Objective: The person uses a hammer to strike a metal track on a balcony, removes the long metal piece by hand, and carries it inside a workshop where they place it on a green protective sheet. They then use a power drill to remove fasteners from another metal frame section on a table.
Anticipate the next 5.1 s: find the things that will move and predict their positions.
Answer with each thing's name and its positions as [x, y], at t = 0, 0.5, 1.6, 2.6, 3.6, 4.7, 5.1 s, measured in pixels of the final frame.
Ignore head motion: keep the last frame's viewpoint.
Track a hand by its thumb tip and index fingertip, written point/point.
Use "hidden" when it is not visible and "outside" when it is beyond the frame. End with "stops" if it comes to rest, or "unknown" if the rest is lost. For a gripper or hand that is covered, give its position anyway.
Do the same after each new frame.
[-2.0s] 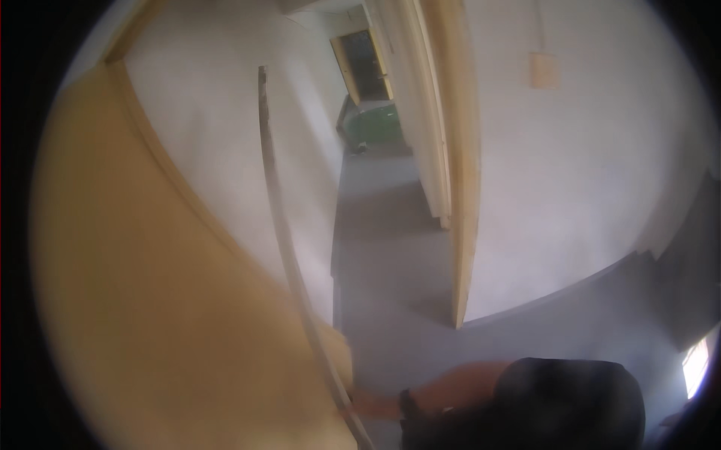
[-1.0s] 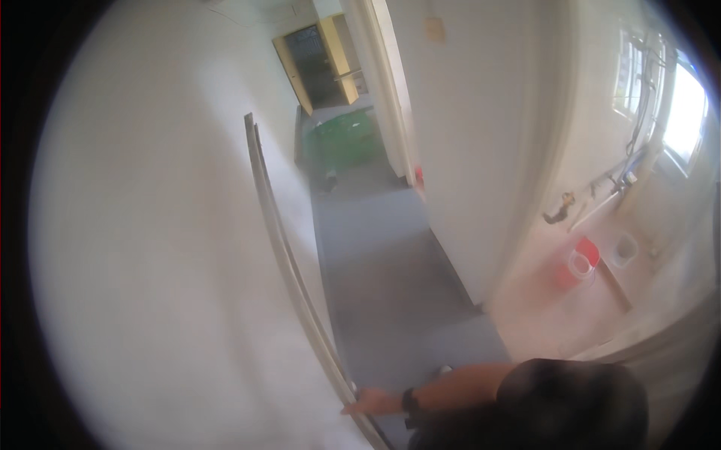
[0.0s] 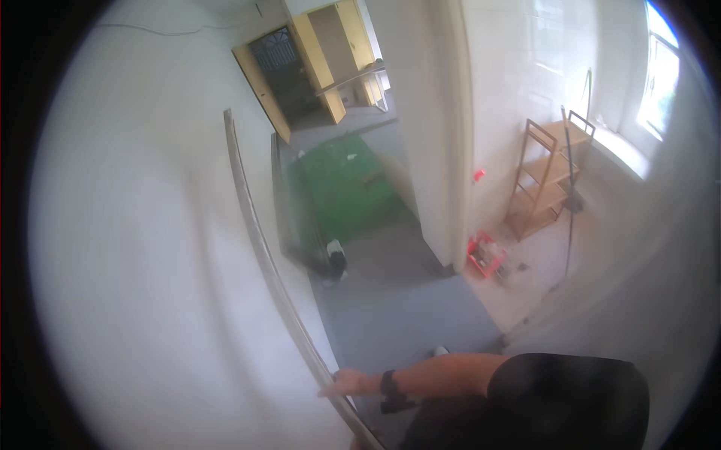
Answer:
long metal track with white sealant residue: [322, 375] [300, 266] [293, 167] [307, 150] [304, 150] [321, 170] [314, 181]
left hand: [392, 436]/[385, 429] [327, 305]/[330, 310] [306, 188]/[302, 192] [308, 139]/[305, 143] [305, 136]/[303, 137] [318, 161]/[318, 166] [314, 174]/[312, 178]
right hand: [320, 394]/[336, 391] [297, 263]/[307, 276] [357, 139]/[356, 140] [377, 116]/[376, 116] [332, 112]/[336, 114] [321, 150]/[321, 152] [326, 161]/[326, 161]

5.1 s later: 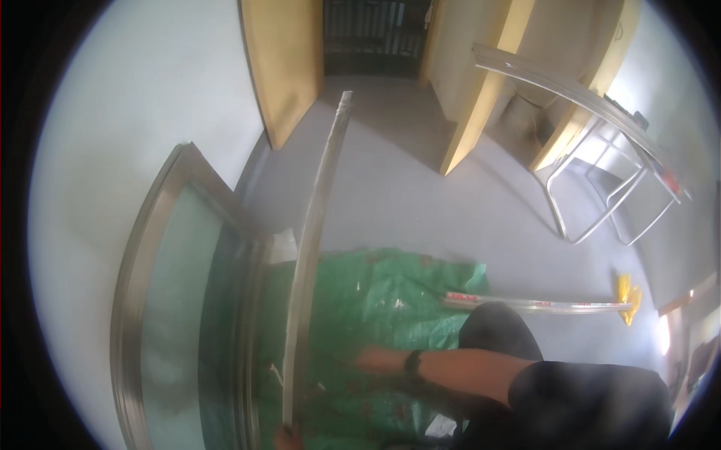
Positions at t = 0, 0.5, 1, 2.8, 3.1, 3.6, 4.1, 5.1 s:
long metal track with white sealant residue: [293, 388] [317, 413] [334, 422] hidden hidden hidden hidden outside
left hand: [296, 425]/[288, 423] [316, 432]/[312, 433] [343, 432]/[332, 431] outside outside outside outside outside
right hand: [359, 372]/[357, 365] [384, 366]/[387, 368] [387, 372]/[380, 370] outside outside outside outside outside

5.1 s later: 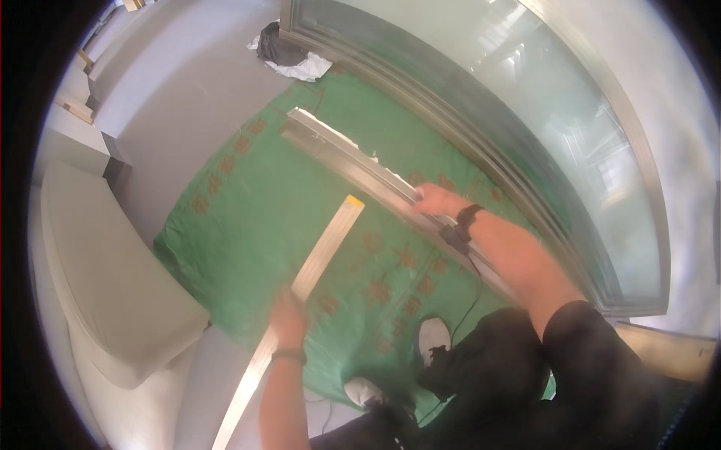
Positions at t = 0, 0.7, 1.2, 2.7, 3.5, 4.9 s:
long metal track with white sealant residue: [426, 218] [441, 252] [434, 255] [426, 203] [435, 276] [365, 224]
light wooden plank: [274, 337] [262, 328] [259, 333] [250, 323] [235, 358] [259, 349]
left hand: [304, 309]/[286, 287] [292, 309]/[274, 292] [288, 309]/[271, 285] [287, 291]/[273, 283] [281, 318]/[272, 318] [294, 312]/[275, 298]
right hand: [413, 212]/[414, 202] [436, 259]/[437, 250] [432, 264]/[435, 251] [347, 205]/[356, 198] [341, 258]/[352, 242] [344, 251]/[354, 240]

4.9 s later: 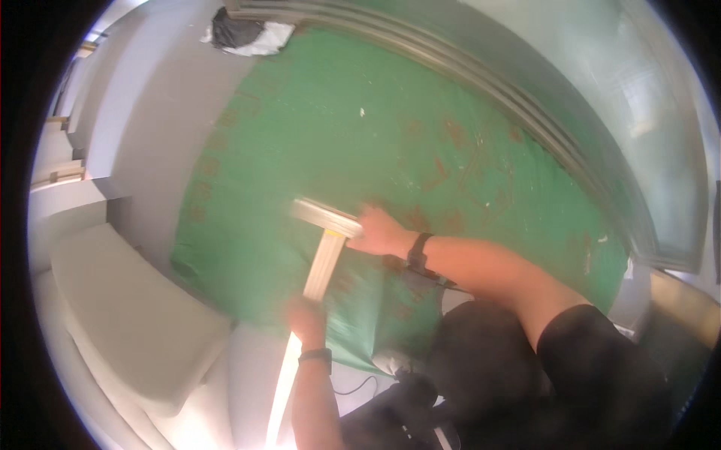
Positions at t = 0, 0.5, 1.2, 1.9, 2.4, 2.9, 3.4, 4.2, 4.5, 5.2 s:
long metal track with white sealant residue: [355, 228] [613, 442] stops
light wooden plank: [297, 337] [291, 362] [291, 362] [291, 362] [291, 362] hidden hidden hidden hidden hidden
left hand: [317, 306]/[295, 297] outside outside outside outside outside outside unknown
right hand: [350, 242]/[359, 226] [566, 263]/[570, 258] outside outside outside outside outside outside outside unknown

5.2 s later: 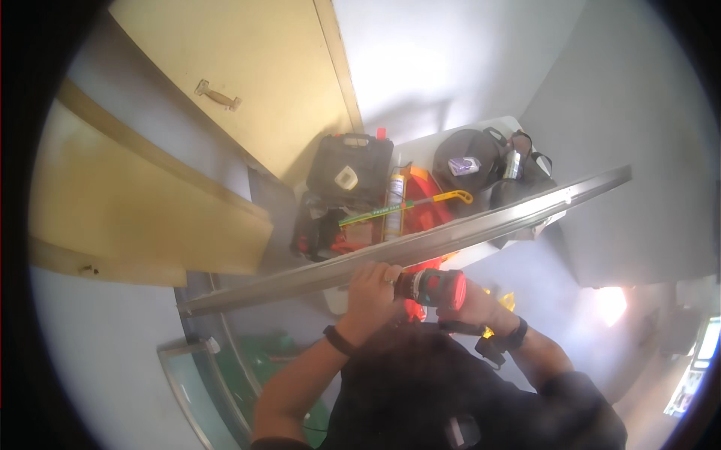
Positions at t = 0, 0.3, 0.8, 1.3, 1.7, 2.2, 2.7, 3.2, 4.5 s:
green and red cordless drill: [437, 290] [412, 314] [386, 292] [383, 307] [378, 299] [379, 288] [365, 275] [360, 269] [336, 254]
small metal screwdriver bit: hidden hidden hidden hidden hidden [328, 216] [323, 244] [312, 239] hidden
left hand: [404, 286]/[399, 272] [377, 334]/[388, 319] [324, 266]/[324, 271] [343, 221]/[343, 223] [345, 218]/[344, 220] [323, 221]/[326, 222] [313, 240]/[318, 248] [303, 236]/[305, 240] [306, 254]/[313, 233]
right hand: [437, 313]/[427, 291] [420, 325]/[407, 307] [376, 320]/[376, 292] [372, 322]/[382, 306] [365, 313]/[377, 297] [364, 305]/[372, 291] [351, 300]/[355, 283] [347, 297]/[349, 274] [336, 289]/[333, 268]

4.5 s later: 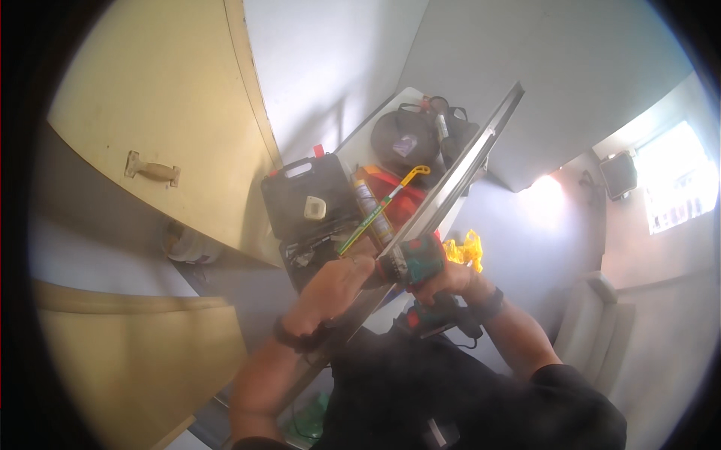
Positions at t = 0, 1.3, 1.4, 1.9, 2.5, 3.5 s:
green and red cordless drill: [418, 264] [415, 260] [417, 261] [412, 280] [429, 261] [447, 247]
left hand: [382, 287]/[365, 266] [363, 248]/[371, 277] [378, 269]/[372, 271] [395, 307]/[394, 303] [420, 282]/[420, 263] [446, 259]/[443, 243]
right hand: [421, 298]/[402, 284] [417, 295]/[397, 284] [418, 295]/[399, 285] [421, 308]/[406, 299] [428, 284]/[420, 275] [451, 266]/[446, 261]

